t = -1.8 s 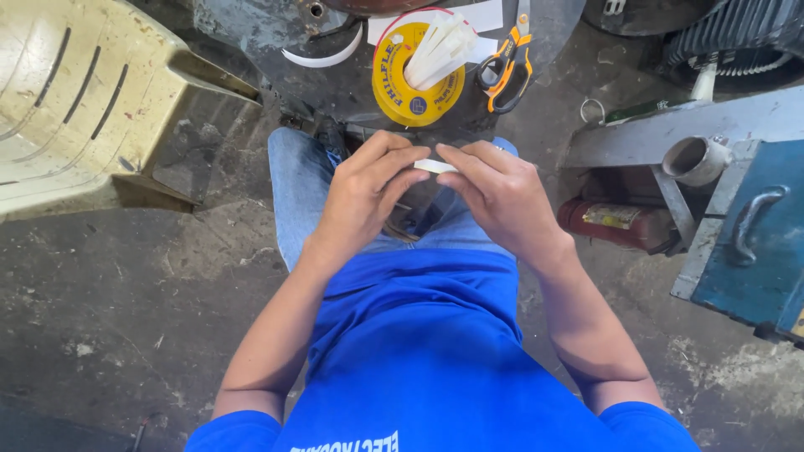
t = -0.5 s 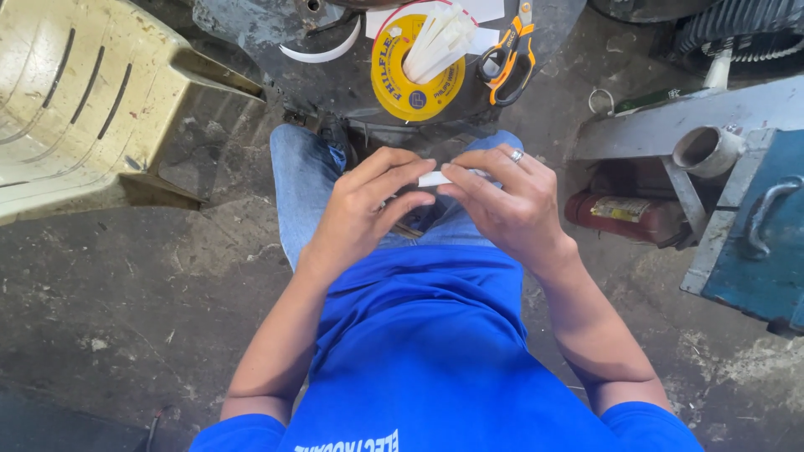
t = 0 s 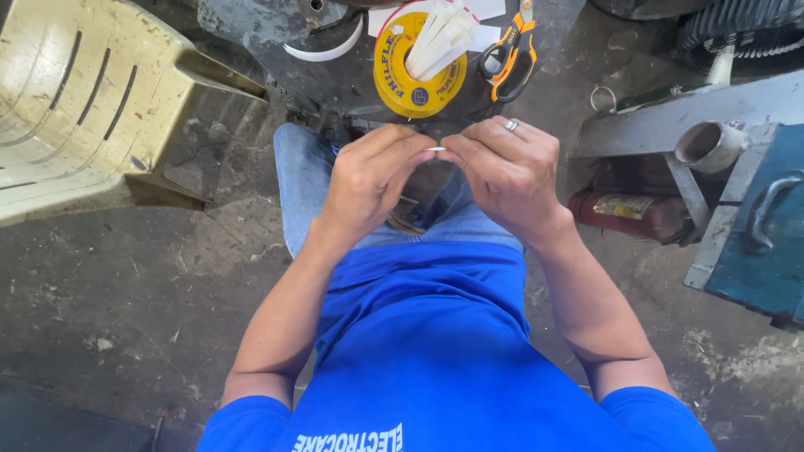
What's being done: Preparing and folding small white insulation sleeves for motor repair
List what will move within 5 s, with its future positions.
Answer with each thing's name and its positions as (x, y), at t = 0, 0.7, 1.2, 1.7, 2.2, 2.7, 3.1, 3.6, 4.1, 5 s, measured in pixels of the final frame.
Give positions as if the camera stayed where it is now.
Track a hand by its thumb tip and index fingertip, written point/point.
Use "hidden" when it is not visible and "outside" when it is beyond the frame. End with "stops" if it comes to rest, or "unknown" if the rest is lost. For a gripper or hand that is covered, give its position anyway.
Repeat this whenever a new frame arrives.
white insulation paper strip: (435, 149) (440, 159) (442, 171) (435, 167) (451, 166) (447, 169) (451, 170) (454, 170) (457, 168) (449, 167)
left hand: (430, 149)/(440, 146) (433, 161)/(442, 158) (438, 173)/(437, 163) (431, 167)/(428, 165) (448, 166)/(443, 159) (441, 172)/(434, 168) (445, 168)/(435, 167) (446, 173)/(441, 170) (453, 168)/(443, 169) (435, 176)/(430, 153)
right hand: (442, 144)/(442, 144) (450, 158)/(446, 158) (441, 176)/(440, 160) (440, 165)/(437, 162) (447, 169)/(448, 157) (452, 166)/(451, 164) (448, 172)/(447, 161) (460, 167)/(456, 166) (463, 171)/(464, 156) (475, 169)/(475, 159)

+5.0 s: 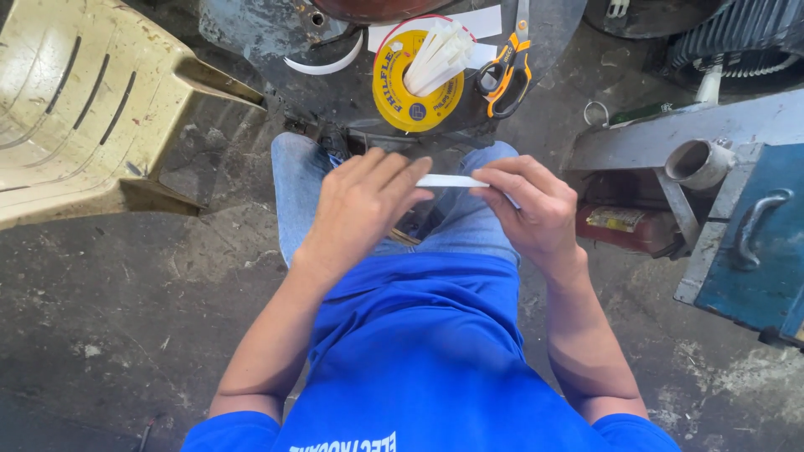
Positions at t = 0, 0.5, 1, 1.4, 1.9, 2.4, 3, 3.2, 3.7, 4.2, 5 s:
white insulation paper strip: (446, 181) (446, 142) (412, 61) hidden hidden hidden hidden hidden hidden hidden hidden
white insulation paper strip: (327, 69) (327, 69) (327, 69) (338, 62) (357, 62) (391, 115) (438, 212) (436, 206) (437, 155) (443, 171) (441, 161)
left hand: (432, 189)/(427, 167) (404, 170)/(375, 117) (356, 177)/(350, 156) (337, 72)/(321, 47) (362, 71)/(337, 76) (387, 139)/(382, 148) (424, 209)/(426, 202) (424, 199)/(428, 200) (436, 167)/(441, 132) (425, 171)/(430, 168) (439, 162)/(442, 165)
right hand: (471, 183)/(472, 174) (501, 150)/(500, 141) (426, 67)/(423, 50) (413, 98)/(452, 16) (434, 201)/(460, 157) (437, 187)/(438, 159) (453, 207)/(444, 203) (438, 207)/(441, 185) (446, 160)/(446, 153) (438, 178)/(434, 160) (444, 160)/(439, 164)

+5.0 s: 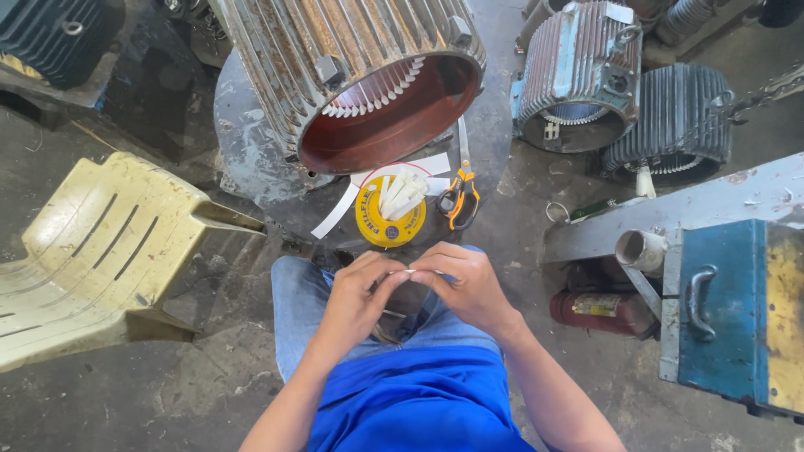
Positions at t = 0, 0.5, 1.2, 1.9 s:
left hand: (407, 272)/(410, 274) (410, 266)/(414, 276) (393, 253)/(395, 257) (406, 269)/(407, 274)
right hand: (411, 270)/(408, 274) (414, 270)/(412, 269) (423, 266)/(416, 249) (408, 268)/(409, 267)

